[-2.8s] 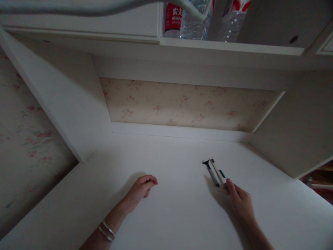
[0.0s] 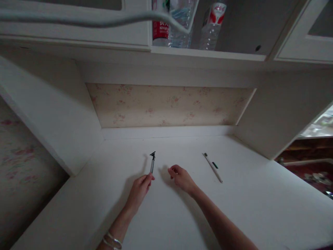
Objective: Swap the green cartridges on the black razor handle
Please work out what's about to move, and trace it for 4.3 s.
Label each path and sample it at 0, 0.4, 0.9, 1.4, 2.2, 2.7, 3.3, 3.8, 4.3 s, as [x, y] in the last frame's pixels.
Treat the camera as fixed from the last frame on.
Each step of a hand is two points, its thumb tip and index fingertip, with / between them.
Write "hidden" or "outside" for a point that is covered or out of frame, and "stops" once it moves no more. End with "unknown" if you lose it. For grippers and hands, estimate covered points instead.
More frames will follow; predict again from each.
razor with black head and grey handle: [152, 165] [138, 161] [119, 165] [116, 166] stops
white toothbrush with dark bristles: [213, 168] [213, 163] [192, 160] [128, 163] [124, 167] stops
green razor cartridge: [215, 165] [215, 165] [215, 165] [215, 165] hidden hidden [184, 158] [130, 162] [130, 162]
left hand: [152, 173]/[154, 180] [137, 170]/[137, 175] [119, 172]/[116, 177] [114, 174]/[110, 179] stops
right hand: [170, 168]/[170, 174] [215, 171]/[217, 175] [197, 168]/[199, 176] [129, 175]/[131, 180] [180, 156]/[178, 156] unknown

